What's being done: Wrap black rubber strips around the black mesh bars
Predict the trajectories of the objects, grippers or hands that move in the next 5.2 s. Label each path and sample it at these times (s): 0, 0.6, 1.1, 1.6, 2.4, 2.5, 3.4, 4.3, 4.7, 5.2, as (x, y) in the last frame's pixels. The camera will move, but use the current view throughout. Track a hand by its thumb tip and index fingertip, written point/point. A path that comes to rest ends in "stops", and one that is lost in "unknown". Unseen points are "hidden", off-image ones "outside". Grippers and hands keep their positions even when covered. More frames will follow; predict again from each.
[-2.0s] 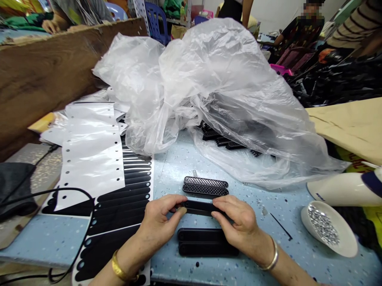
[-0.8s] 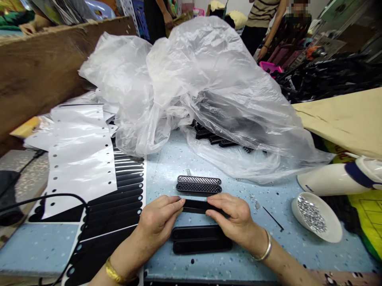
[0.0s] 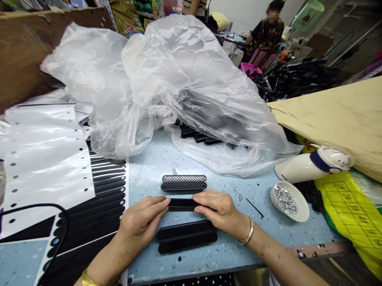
black mesh bar: (182, 206) (188, 206) (192, 206) (187, 203) (185, 203) (185, 204) (186, 203) (191, 206) (187, 207) (190, 206)
black rubber strip: (182, 203) (188, 202) (192, 203) (187, 202) (185, 202) (185, 202) (186, 201) (191, 203) (187, 204) (190, 203)
thin black hex key: (254, 207) (254, 207) (252, 204) (249, 200) (222, 207) (221, 208) (218, 206) (236, 192) stops
left hand: (164, 208)/(174, 203) (165, 208)/(174, 202) (178, 221)/(187, 209) (202, 206)/(207, 208) (199, 209)/(205, 213) (199, 209)/(205, 213) (202, 206)/(209, 207) (185, 206)/(190, 206) (166, 206)/(179, 208) (166, 208)/(180, 207)
right hand: (196, 210)/(190, 201) (216, 208)/(214, 198) (240, 198)/(235, 198) (256, 203)/(249, 206) (227, 206)/(224, 215) (226, 206)/(225, 216) (219, 203)/(223, 213) (211, 204)/(213, 213) (209, 202)/(211, 214) (213, 199)/(218, 210)

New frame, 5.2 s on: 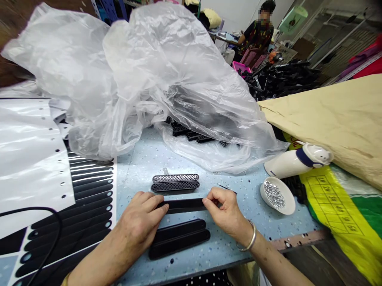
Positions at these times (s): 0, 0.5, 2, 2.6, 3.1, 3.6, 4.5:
black mesh bar: (182, 207) (182, 207) (176, 213) stops
black rubber strip: (182, 203) (182, 203) (175, 211) stops
black rubber strip: hidden hidden outside outside outside (129, 280) (175, 188)
sheet of black adhesive strips: (79, 218) (79, 218) (77, 236) (90, 244) (88, 243) (83, 221) (83, 221)
left hand: (156, 210)/(171, 209) (157, 211)/(171, 209) outside outside outside outside/(100, 283) (152, 196)/(157, 192)
right hand: (206, 199)/(210, 209) (205, 199)/(213, 210) outside outside outside (128, 269)/(120, 260) (193, 189)/(188, 186)

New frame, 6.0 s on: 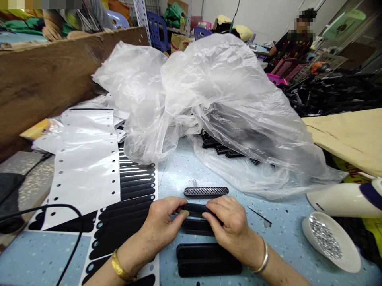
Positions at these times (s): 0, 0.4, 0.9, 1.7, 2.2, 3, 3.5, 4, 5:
black mesh bar: (197, 211) (197, 212) (197, 212) (201, 212) (202, 211) (208, 216) stops
black rubber strip: (197, 208) (197, 209) (197, 209) (201, 209) (203, 208) (208, 213) stops
sheet of black adhesive strips: (130, 218) (130, 218) (130, 218) (130, 218) (130, 218) (115, 227) (132, 235) (136, 231) (134, 212)
left hand: (185, 209)/(190, 204) (185, 210)/(191, 205) (184, 209)/(189, 203) (185, 213)/(195, 208) (186, 211)/(196, 208) outside outside outside unknown
right hand: (208, 211)/(203, 211) (207, 211)/(203, 211) (207, 210)/(203, 212) (211, 212)/(207, 209) (216, 213)/(210, 206) outside outside outside unknown

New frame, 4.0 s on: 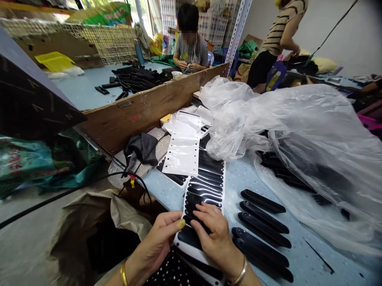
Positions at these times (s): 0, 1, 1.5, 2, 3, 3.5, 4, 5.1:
black mesh bar: (263, 202) (263, 202) (263, 202) (263, 202) (255, 197) stops
black rubber strip: (198, 225) (247, 234) (280, 241) (299, 223) (267, 190) stops
sheet of black adhesive strips: (204, 197) (201, 185) stops

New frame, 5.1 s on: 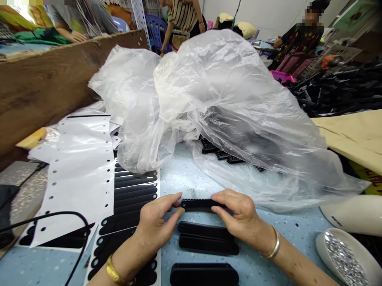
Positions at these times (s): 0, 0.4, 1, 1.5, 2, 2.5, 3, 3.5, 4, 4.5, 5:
left hand: (180, 206)/(184, 196) (181, 206)/(186, 201) (182, 206)/(187, 201) (181, 206)/(186, 201) (182, 207)/(188, 205) (181, 206)/(185, 202) stops

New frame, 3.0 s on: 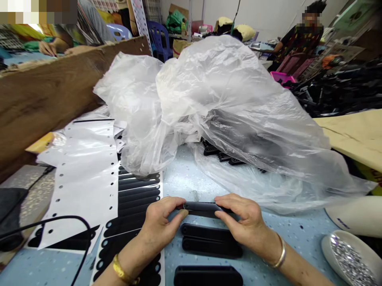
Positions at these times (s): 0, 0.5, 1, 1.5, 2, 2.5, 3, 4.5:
left hand: (184, 209)/(188, 204) (184, 208)/(189, 204) (184, 209)/(190, 202) (184, 208)/(189, 203) (184, 208)/(189, 203) (184, 209)/(189, 202) (185, 208)/(192, 205) (186, 208)/(189, 195)
right hand: (219, 210)/(214, 205) (219, 209)/(213, 205) (220, 210)/(212, 205) (220, 210)/(214, 206) (219, 210)/(212, 206) (219, 210)/(213, 207) (218, 210)/(213, 206) (239, 206)/(232, 204)

